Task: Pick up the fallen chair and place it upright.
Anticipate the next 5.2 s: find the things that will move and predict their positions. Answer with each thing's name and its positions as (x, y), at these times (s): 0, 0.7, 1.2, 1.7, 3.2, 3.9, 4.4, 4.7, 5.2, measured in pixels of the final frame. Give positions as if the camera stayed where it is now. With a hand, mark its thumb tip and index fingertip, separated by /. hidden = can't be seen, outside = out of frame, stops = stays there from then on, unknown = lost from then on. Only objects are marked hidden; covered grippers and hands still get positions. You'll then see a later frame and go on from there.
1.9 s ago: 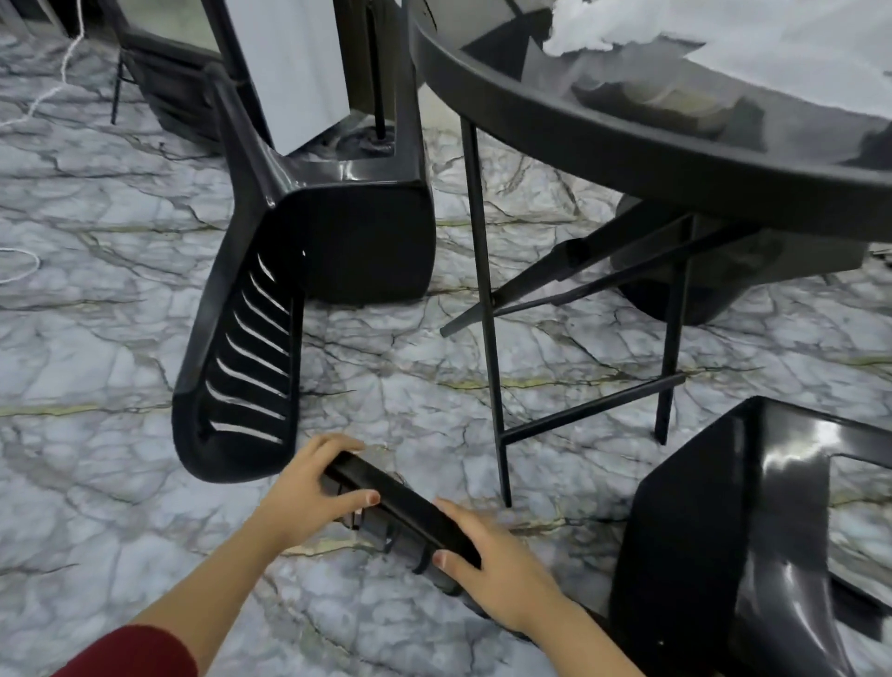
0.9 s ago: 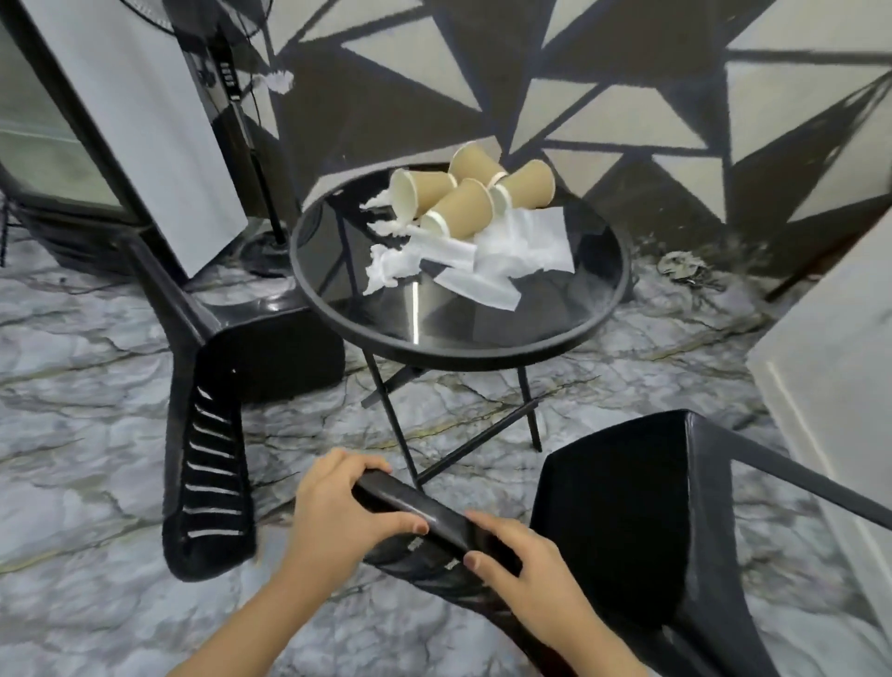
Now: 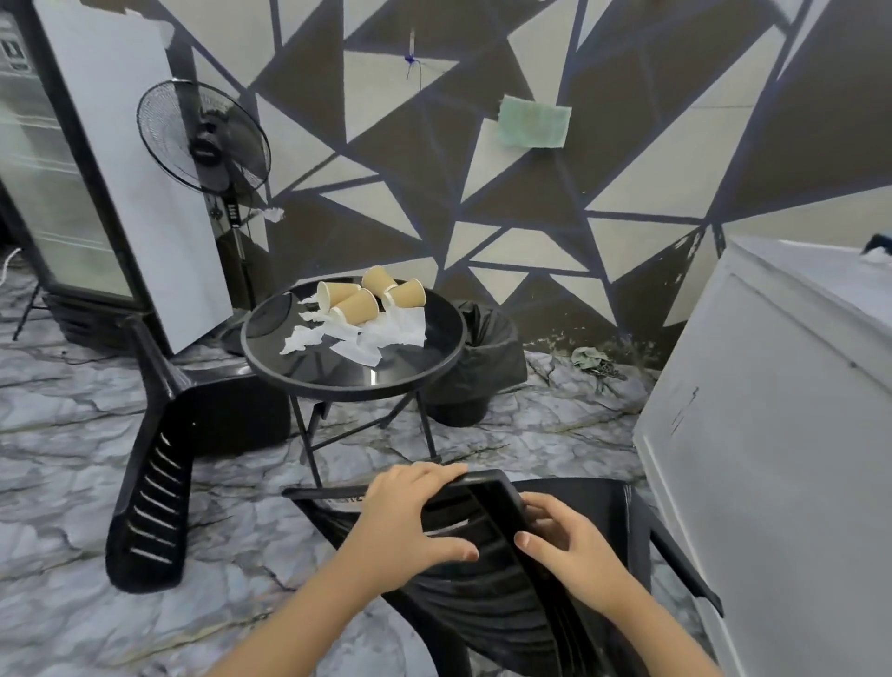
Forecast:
black plastic chair: (509, 586) (623, 659) outside outside outside (884, 668) (748, 480) (644, 421) (582, 365)
left hand: (486, 558)/(473, 462) (600, 617)/(592, 548) (700, 626)/(694, 603) outside (784, 674)/(713, 614) (775, 513)/(713, 494) (648, 390)/(614, 393) (531, 366)/(534, 367) (497, 365)/(495, 360)
right hand: (512, 540)/(504, 500) (702, 577)/(713, 566) outside outside outside outside outside/(874, 392) (747, 342)/(727, 342) (619, 318)/(614, 314)

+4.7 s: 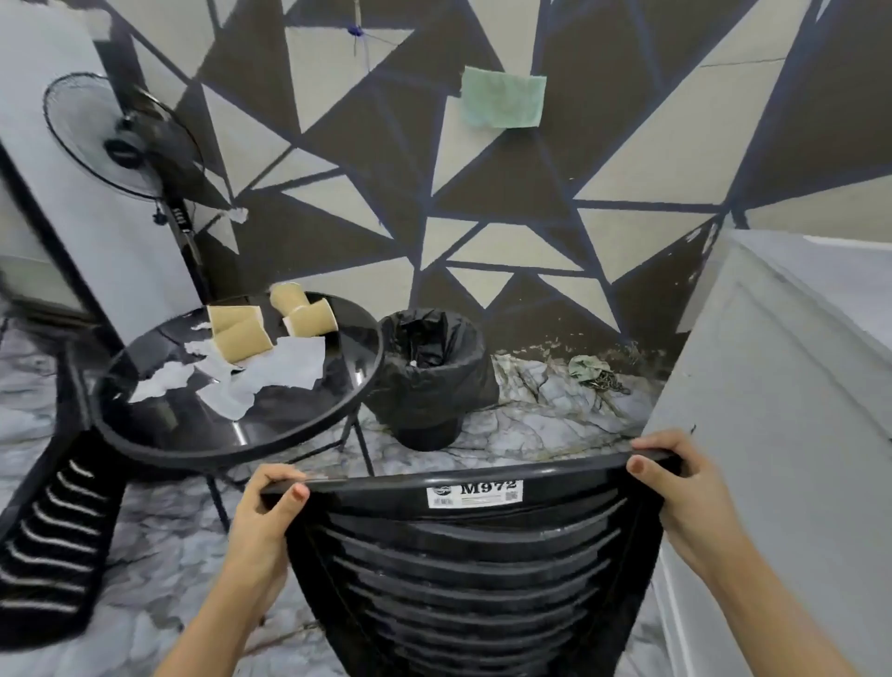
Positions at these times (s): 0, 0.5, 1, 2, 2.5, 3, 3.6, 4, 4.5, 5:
black plastic chair: (471, 593) (409, 506) (438, 459) (450, 465) (452, 458) (452, 453) (444, 463) (449, 462) (418, 471) (418, 471)
left hand: (314, 482)/(304, 491) (294, 465)/(279, 462) (426, 452)/(400, 451) (418, 452)/(382, 460) (435, 455)/(393, 470) (426, 439)/(387, 449) (428, 456)/(373, 477) (428, 456)/(377, 475) (411, 437)/(362, 448) (326, 565)/(267, 584)
right hand: (640, 483)/(633, 455) (506, 384)/(511, 372) (514, 337)/(510, 325) (541, 357)/(523, 352) (530, 343)/(511, 343) (538, 350)/(521, 347) (521, 368)/(514, 354) (533, 357)/(515, 352) (503, 342)/(497, 339) (360, 474)/(312, 460)

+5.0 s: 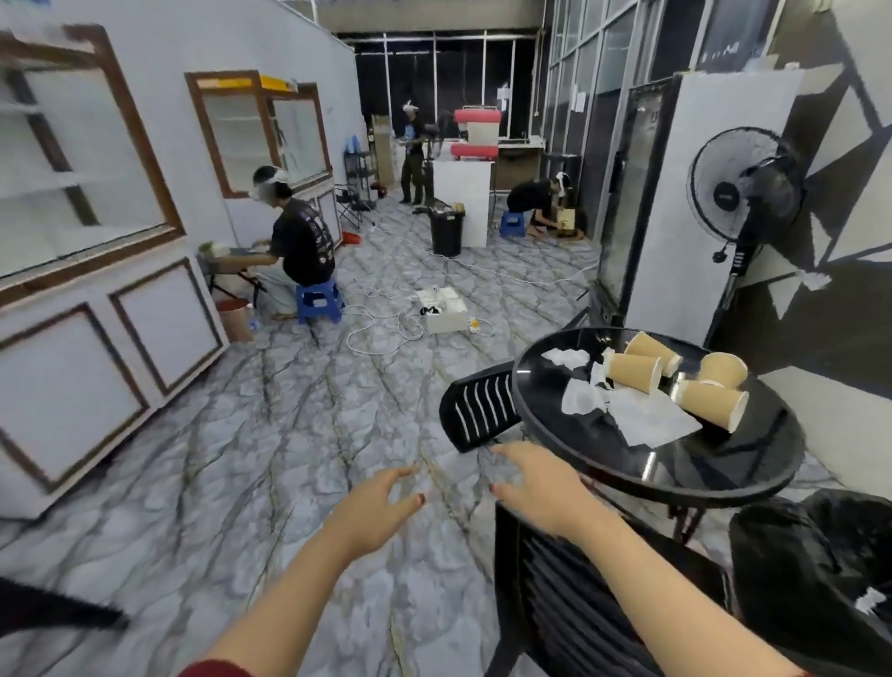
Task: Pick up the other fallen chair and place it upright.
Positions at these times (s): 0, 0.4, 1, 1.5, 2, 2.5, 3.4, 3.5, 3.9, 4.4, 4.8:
left hand: (425, 489)/(414, 464) (295, 500)/(293, 466) (283, 474)/(283, 453) (326, 400)/(322, 396) (345, 347)/(343, 346) (379, 313)/(381, 314) (432, 267)/(436, 267) (438, 263)/(443, 264) (470, 263)/(478, 264) (518, 266)/(528, 271) (530, 280)/(542, 287)
right hand: (489, 477)/(490, 441) (334, 504)/(359, 466) (319, 481)/(342, 455) (356, 410)/(371, 396) (371, 358)/(383, 350) (399, 323)/(411, 319) (447, 279)/(457, 280) (453, 274)/(463, 276) (478, 271)/(490, 274) (523, 273)/(538, 277) (527, 291)/(536, 301)

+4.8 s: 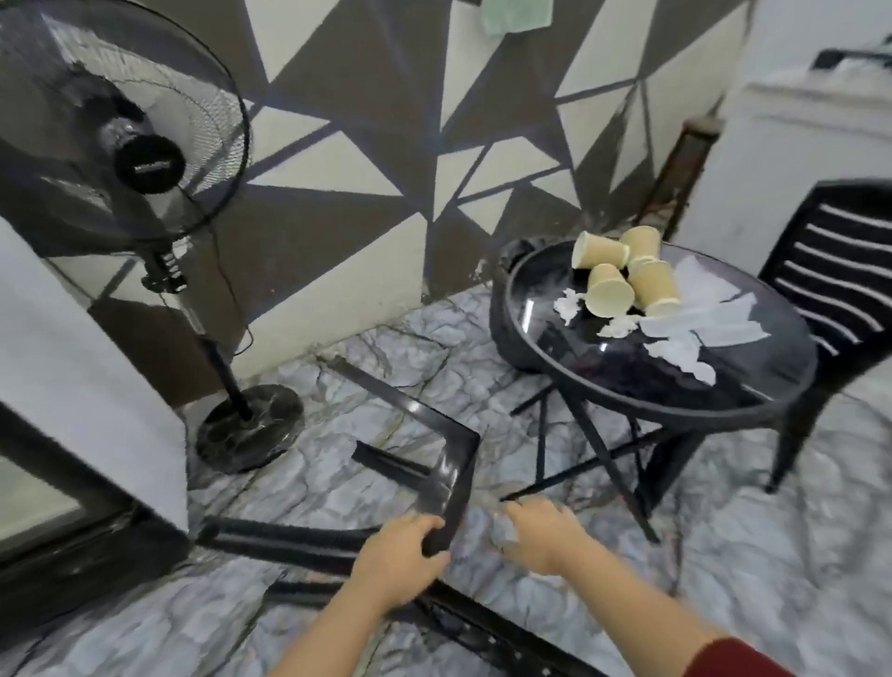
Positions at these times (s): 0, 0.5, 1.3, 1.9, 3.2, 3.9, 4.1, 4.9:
black plastic chair: (411, 551) (411, 551) (421, 555) (421, 552) (314, 571) (256, 566) (240, 561) (237, 572)
left hand: (454, 546)/(447, 512) (488, 579)/(503, 544) outside/(607, 676) outside/(614, 666) (134, 617)/(209, 587) outside outside outside
right hand: (501, 538)/(505, 507) (575, 653)/(590, 620) outside outside (213, 609)/(252, 550) outside/(256, 627) outside/(261, 591) (236, 628)/(250, 604)

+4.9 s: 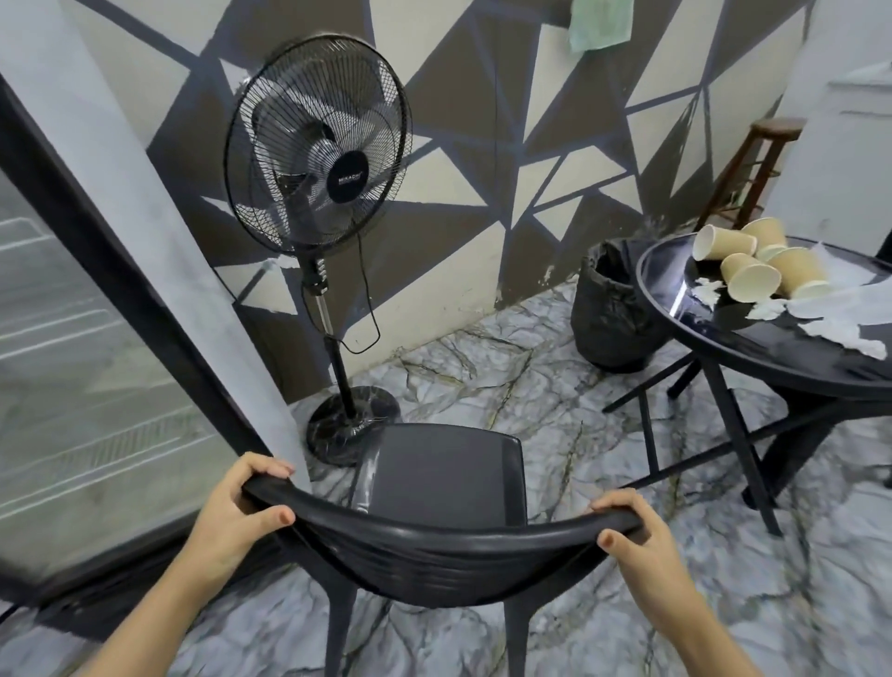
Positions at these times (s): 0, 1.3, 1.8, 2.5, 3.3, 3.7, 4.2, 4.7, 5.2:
black plastic chair: (435, 537) (555, 512) (586, 415) (563, 325) (542, 253) (556, 221) (570, 226) (547, 232) (537, 233)
left hand: (293, 526)/(285, 486) (449, 402)/(452, 377) (506, 327)/(498, 312) (515, 277)/(511, 273) (523, 214)/(543, 219) (554, 200)/(565, 206) (550, 209)/(566, 215) (526, 220)/(546, 226) (520, 218)/(538, 224)
right hand: (589, 536)/(593, 517) (740, 549)/(737, 530) (771, 395)/(764, 403) (717, 347)/(732, 365) (598, 294)/(629, 314) (622, 256)/(660, 286) (614, 299)/(631, 296) (585, 313)/(594, 304) (554, 268)/(577, 287)

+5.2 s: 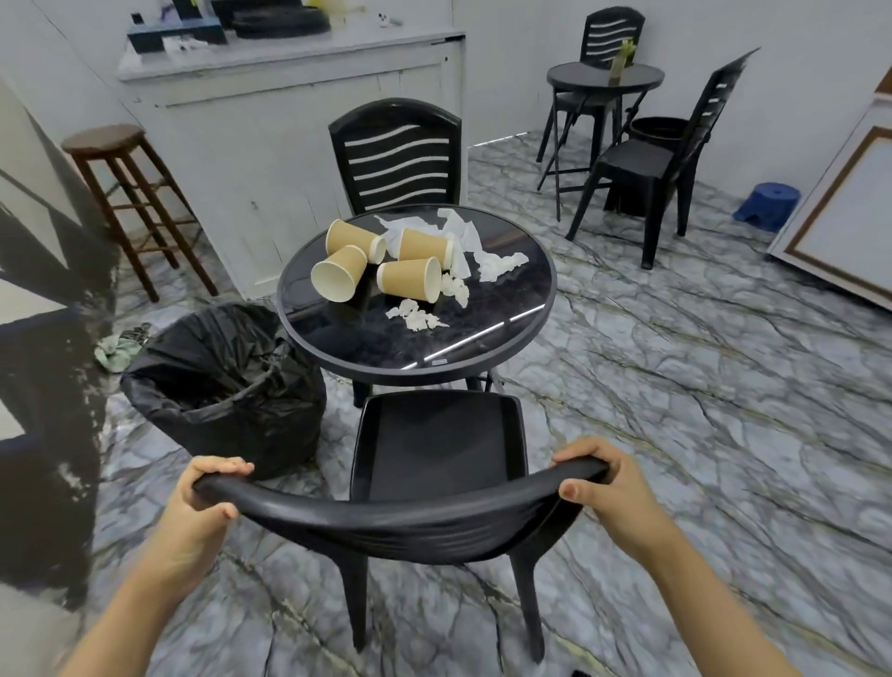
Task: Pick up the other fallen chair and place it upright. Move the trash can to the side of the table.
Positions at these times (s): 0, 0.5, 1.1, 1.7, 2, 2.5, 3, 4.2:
black plastic chair: (435, 503) (458, 522) (458, 491) (505, 501) (526, 506) (508, 503) (508, 503) hidden
left hand: (224, 522)/(232, 477) (247, 539)/(250, 488) (323, 534)/(306, 487) (345, 543)/(329, 495) (361, 551)/(334, 504) (286, 467)/(320, 472) (190, 518)/(203, 499) (85, 514)/(83, 501)
right hand: (565, 497)/(558, 466) (599, 511)/(588, 474) (631, 461)/(635, 439) (662, 479)/(652, 447) (672, 482)/(662, 453) (637, 425)/(610, 423) (355, 427)/(336, 392) (161, 481)/(164, 450)

